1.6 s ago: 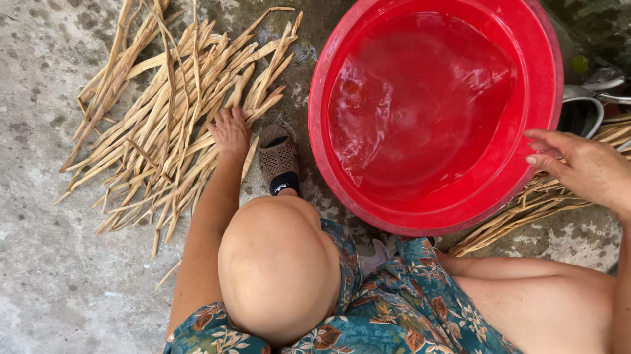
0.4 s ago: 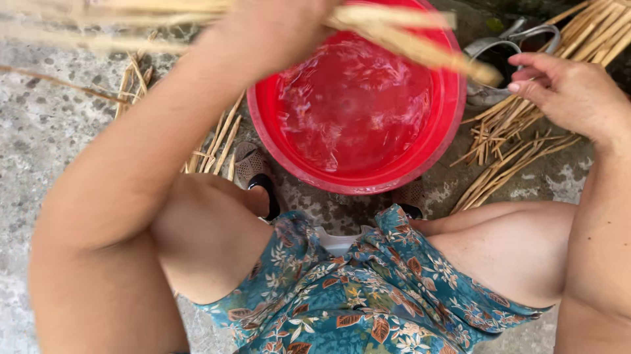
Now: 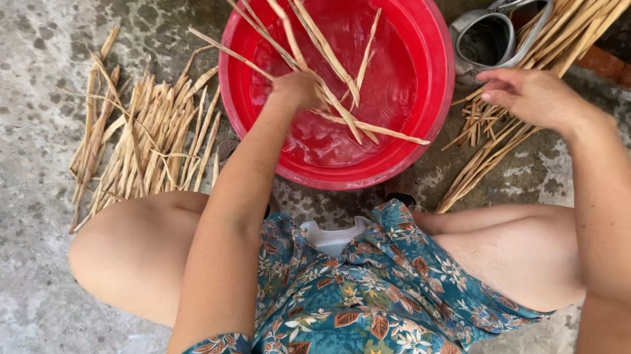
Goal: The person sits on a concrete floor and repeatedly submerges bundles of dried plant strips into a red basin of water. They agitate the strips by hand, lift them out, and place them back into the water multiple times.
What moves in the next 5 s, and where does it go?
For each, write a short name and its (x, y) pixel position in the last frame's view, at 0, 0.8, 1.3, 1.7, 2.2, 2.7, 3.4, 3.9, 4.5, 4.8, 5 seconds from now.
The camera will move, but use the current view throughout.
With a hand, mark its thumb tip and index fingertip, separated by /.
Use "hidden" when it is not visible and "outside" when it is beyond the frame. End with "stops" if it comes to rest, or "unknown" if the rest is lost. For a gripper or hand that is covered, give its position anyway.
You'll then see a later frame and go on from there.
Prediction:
bundle of dried plant strips: (314, 67) (304, 87) (316, 101) (321, 103) (344, 76) (344, 76) (368, 87) (340, 91) (353, 96) (327, 105) (321, 101)
left hand: (319, 111)/(313, 84) (302, 99)/(301, 104) (299, 114)/(299, 117) (298, 112)/(296, 117) (287, 86)/(269, 94) (282, 100)/(280, 104) (287, 108)/(293, 112) (287, 96)/(265, 91) (306, 120)/(302, 126) (318, 112)/(324, 121) (323, 109)/(321, 110)
right hand: (484, 99)/(480, 79) (352, 98)/(353, 98) (359, 98)/(359, 96) (321, 138)/(329, 132) (358, 99)/(356, 96) (361, 102)/(358, 94) (392, 106)/(392, 104) (378, 104)/(374, 110) (355, 118)/(353, 124) (324, 137)/(321, 139) (326, 135)/(324, 136)

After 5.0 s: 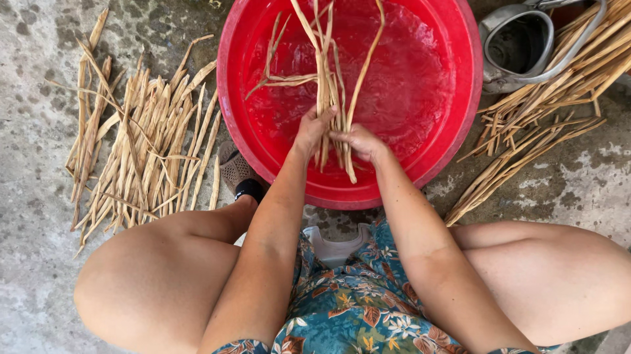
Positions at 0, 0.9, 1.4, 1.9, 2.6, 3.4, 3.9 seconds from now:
bundle of dried plant strips: (329, 93) (330, 106) (333, 98) (340, 98) (341, 100) (330, 87) (347, 93)
left hand: (331, 103)/(329, 102) (343, 129)/(338, 133) (344, 119)/(340, 116) (348, 131)/(348, 134) (344, 130)/(350, 137) (361, 153)/(353, 133) (355, 124)/(344, 130)
right hand: (332, 131)/(331, 130) (353, 154)/(351, 152) (350, 128)/(346, 129) (351, 148)/(353, 145) (354, 146)/(353, 143) (340, 127)/(339, 131) (338, 136)/(338, 137)

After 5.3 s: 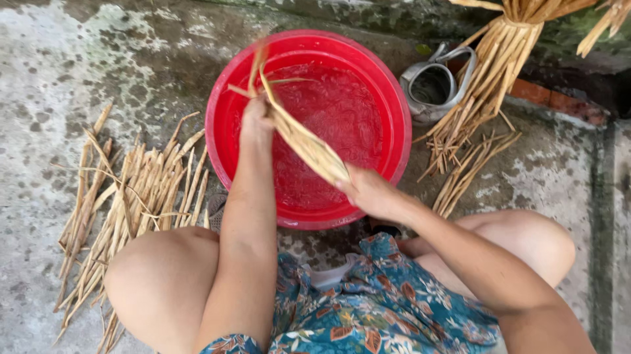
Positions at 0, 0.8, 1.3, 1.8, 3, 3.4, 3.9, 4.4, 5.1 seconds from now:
bundle of dried plant strips: (301, 141) (296, 143) (366, 97) (300, 158) (399, 86) (314, 143) (325, 99) (326, 130) (328, 134)
left hand: (266, 84)/(272, 82) (257, 91)/(273, 93) (294, 100)/(312, 114) (246, 85)/(259, 83) (246, 93)/(275, 104) (297, 91)/(307, 94) (260, 119)/(265, 125) (284, 165)/(287, 167) (333, 118)/(337, 119)
right hand: (339, 179)/(339, 180) (330, 191)/(329, 185) (369, 134)/(362, 134) (346, 197)/(349, 192) (395, 123)/(387, 109) (335, 183)/(331, 170) (344, 143)/(345, 141) (345, 161)/(345, 158) (346, 170)/(352, 170)

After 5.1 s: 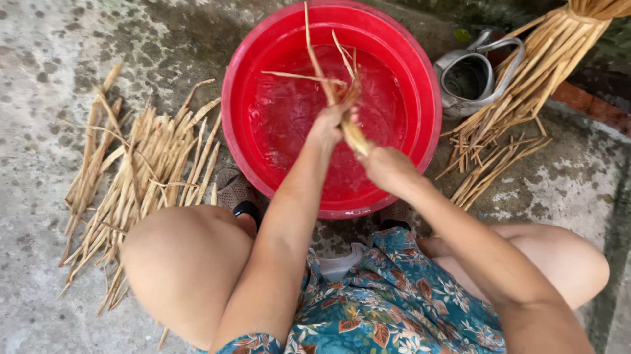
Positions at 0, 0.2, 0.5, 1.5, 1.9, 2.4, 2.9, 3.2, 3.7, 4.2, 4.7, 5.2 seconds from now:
bundle of dried plant strips: (347, 116) (357, 119) (390, 76) (384, 69) (307, 129) (372, 87) (307, 139) (339, 85) (339, 98) (331, 121) (337, 128) (333, 130)
left hand: (354, 99)/(358, 101) (314, 50)/(325, 54) (265, 47)/(281, 65) (299, 74)/(328, 90) (268, 67)/(279, 64) (361, 81)/(372, 88) (244, 51)/(259, 52) (222, 31)/(243, 34) (306, 126)/(299, 126) (335, 150)/(327, 150) (337, 151)/(328, 150) (337, 154)/(332, 155)
right hand: (362, 158)/(368, 158) (394, 160)/(404, 158) (443, 123)/(436, 129) (383, 116)/(376, 115) (343, 185)/(345, 183) (365, 131)/(363, 123) (352, 205)/(349, 197) (375, 156)/(368, 143) (336, 147)/(337, 143) (335, 164)/(333, 163) (344, 156)/(342, 154) (346, 161)/(342, 160)

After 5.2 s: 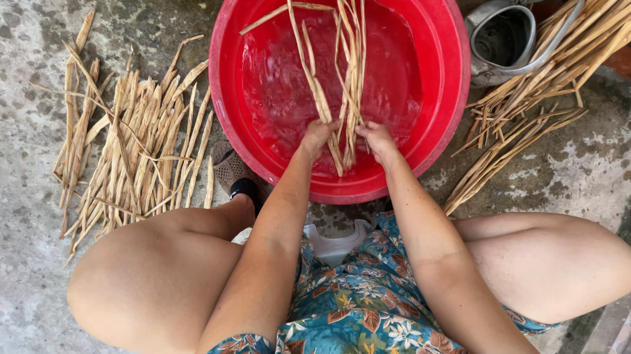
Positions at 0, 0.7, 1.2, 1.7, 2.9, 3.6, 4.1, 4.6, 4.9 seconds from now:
bundle of dried plant strips: (340, 93) (337, 88) (400, 90) (344, 24) (406, 87) (343, 27) (331, 30) (381, 64) (398, 70)
left hand: (343, 121)/(338, 122) (347, 131)/(350, 135) (388, 121)/(372, 121) (323, 64)/(321, 74) (387, 127)/(374, 146) (362, 45)/(376, 39) (346, 42)/(358, 36) (381, 103)/(374, 106) (391, 107)/(391, 100)
right hand: (352, 128)/(349, 127) (336, 122)/(342, 116) (406, 43)/(404, 49) (456, 13)/(407, 27) (414, 33)/(403, 35) (368, 50)/(365, 52) (353, 89)/(354, 82) (366, 63)/(363, 62) (393, 50)/(390, 53)

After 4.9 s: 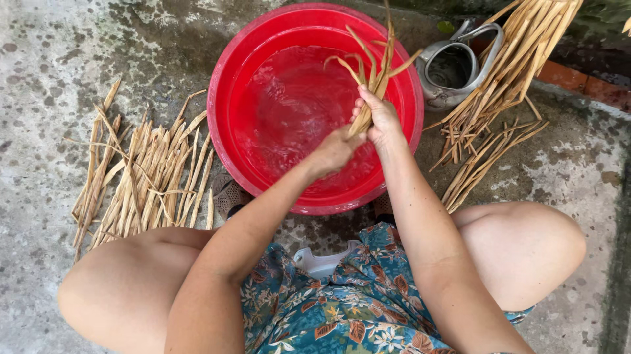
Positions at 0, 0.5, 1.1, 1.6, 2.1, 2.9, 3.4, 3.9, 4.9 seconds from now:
bundle of dried plant strips: (370, 103) (363, 99) (338, 113) (313, 112) (316, 114) (316, 56) (297, 109) (296, 138) (314, 88)
left hand: (367, 132)/(367, 127) (320, 119)/(328, 120) (300, 141)/(306, 139) (304, 169)/(299, 161) (316, 167)/(308, 169) (301, 99)/(298, 103) (278, 157)/(276, 156) (339, 180)/(335, 174) (326, 100)/(341, 96)
right hand: (364, 88)/(362, 92) (477, 81)/(448, 82) (392, 95)/(381, 98) (303, 158)/(312, 148) (315, 146)/(332, 142) (392, 112)/(382, 120) (329, 144)/(342, 133) (305, 172)/(315, 161) (322, 115)/(323, 112)

